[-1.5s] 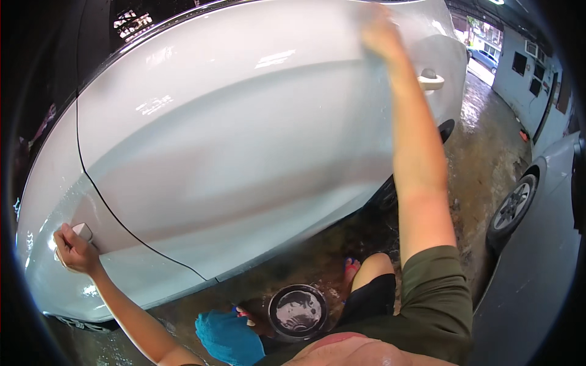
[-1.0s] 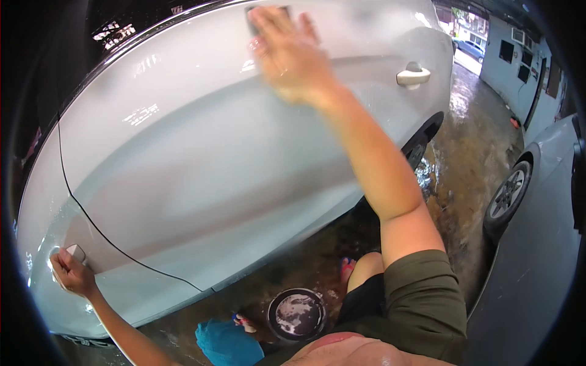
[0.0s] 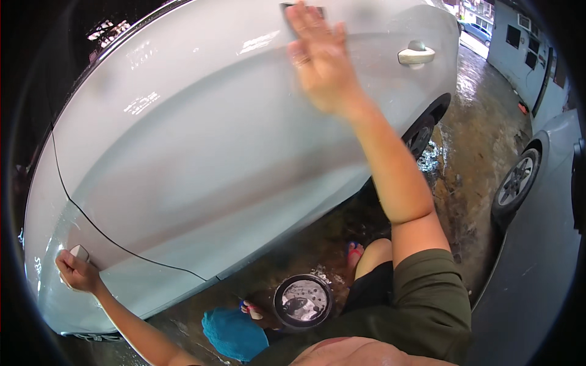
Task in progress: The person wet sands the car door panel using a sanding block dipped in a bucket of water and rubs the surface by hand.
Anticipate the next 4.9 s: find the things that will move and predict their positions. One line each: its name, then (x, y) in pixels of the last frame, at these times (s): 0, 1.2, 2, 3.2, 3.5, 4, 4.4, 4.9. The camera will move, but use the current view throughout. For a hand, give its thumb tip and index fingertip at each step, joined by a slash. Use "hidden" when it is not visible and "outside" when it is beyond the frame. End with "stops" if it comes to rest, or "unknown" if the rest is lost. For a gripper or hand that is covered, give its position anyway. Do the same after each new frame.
black sanding block: (302, 17) (384, 21) (348, 9) outside outside outside (251, 7) (219, 9)
left hand: (63, 249)/(69, 251) (65, 242)/(69, 244) (63, 246)/(68, 248) (68, 243)/(72, 246) (67, 248)/(72, 251) (64, 258)/(69, 261) stops
right hand: (324, 33)/(331, 8) (347, 37)/(357, 16) (322, 36)/(333, 15) (353, 12)/outside (365, 0)/outside (323, 9)/outside (274, 21)/outside (217, 41)/(221, 4)

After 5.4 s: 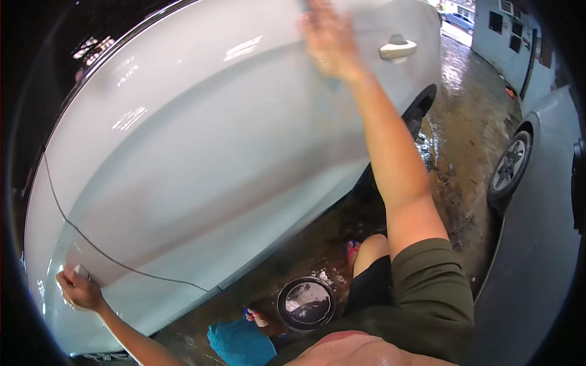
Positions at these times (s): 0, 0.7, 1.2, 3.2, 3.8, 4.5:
black sanding block: (311, 7) (362, 22) (270, 49) (269, 0) (300, 3) (110, 98)
right hand: (301, 18)/outside (340, 33)/(356, 16) (329, 44)/(342, 28) (253, 30)/(252, 3) (280, 24)/(290, 6) (121, 121)/(122, 74)

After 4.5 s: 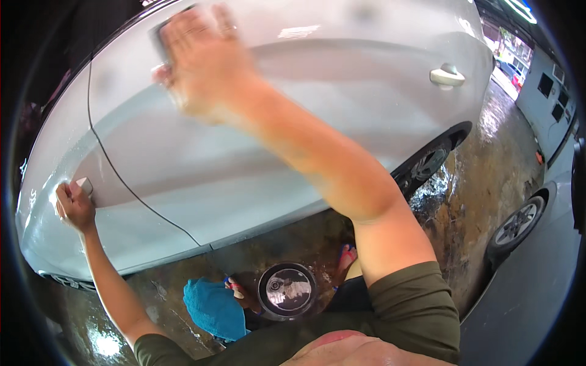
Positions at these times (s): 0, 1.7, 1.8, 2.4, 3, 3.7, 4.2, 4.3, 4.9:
blue microfiber cloth: (214, 308) (214, 308) (214, 308) (214, 308) (214, 308) (214, 308) (213, 331) (210, 332) (207, 346)
left hand: (69, 183)/(70, 185) (417, 46)/(408, 7) (418, 48)/(410, 10) (188, 64)/(142, 31) (353, 156)/(358, 115) (220, 301)/(207, 292) (185, 324)/(191, 320) (202, 330)/(208, 326) (204, 331)/(207, 330)
right hand: (185, 54)/(199, 14) (284, 268)/(268, 259) (286, 267)/(269, 258) (293, 274)/(287, 273) (312, 277)/(301, 274) (297, 299)/(289, 288) (295, 291)/(297, 289) (295, 288)/(294, 285) (299, 283)/(300, 284)

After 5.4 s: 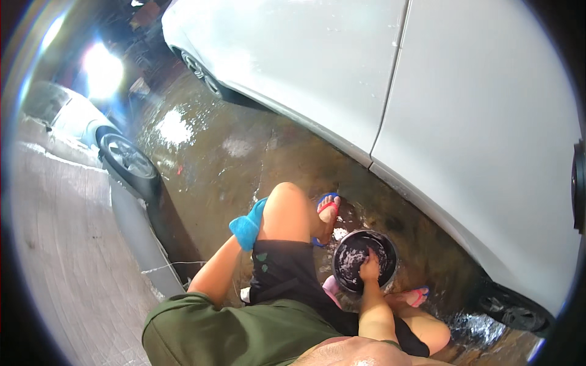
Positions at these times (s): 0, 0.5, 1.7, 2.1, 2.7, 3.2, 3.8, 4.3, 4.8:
blue microfiber cloth: (248, 225) (246, 205) (289, 187) (320, 208) stops
left hand: (274, 210)/(279, 198) (268, 202)/(271, 197) (293, 193)/(295, 174) (330, 204)/(330, 184) (363, 364)/(369, 365) (391, 304)/(398, 300) (359, 244)/(359, 240) (319, 188)/(316, 180) (310, 181)/(309, 172)
right hand: (367, 257)/(370, 248) (365, 252)/(365, 249) (341, 252)/(342, 250) (361, 249)/(361, 246) (378, 254)/(384, 250) (361, 250)/(359, 248) (363, 248)/(369, 246) (351, 251)/(355, 248) (454, 278)/(454, 270)

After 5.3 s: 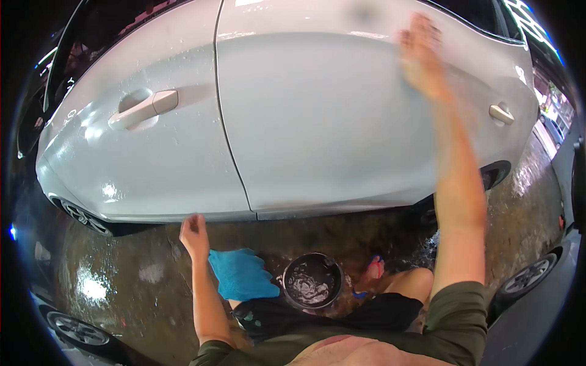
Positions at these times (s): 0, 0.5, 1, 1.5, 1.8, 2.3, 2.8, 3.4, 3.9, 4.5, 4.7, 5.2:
black sanding block: (424, 29) (447, 32) (390, 17) (355, 32) (308, 37) (324, 36) (466, 66) (481, 73) (435, 49) (419, 35) (486, 48) (458, 35)
left hand: (196, 218)/(194, 221) (156, 63)/(142, 96) (148, 76)/(138, 105) (144, 78)/(137, 105) (144, 78)/(137, 104) (132, 87)/(127, 110) (136, 83)/(131, 105) (131, 88)/(132, 103) (137, 89)/(136, 108) (135, 90)/(133, 106) (138, 88)/(138, 104) (124, 101)/(128, 113)
right hand: (403, 34)/(415, 17) (408, 28)/(415, 10) (366, 32)/(375, 4) (353, 65)/(358, 31) (301, 74)/(303, 31) (327, 72)/(327, 32) (447, 76)/(459, 61) (457, 77)/(471, 68) (436, 63)/(448, 45) (431, 49)/(437, 32) (471, 48)/(475, 40) (466, 45)/(469, 34)

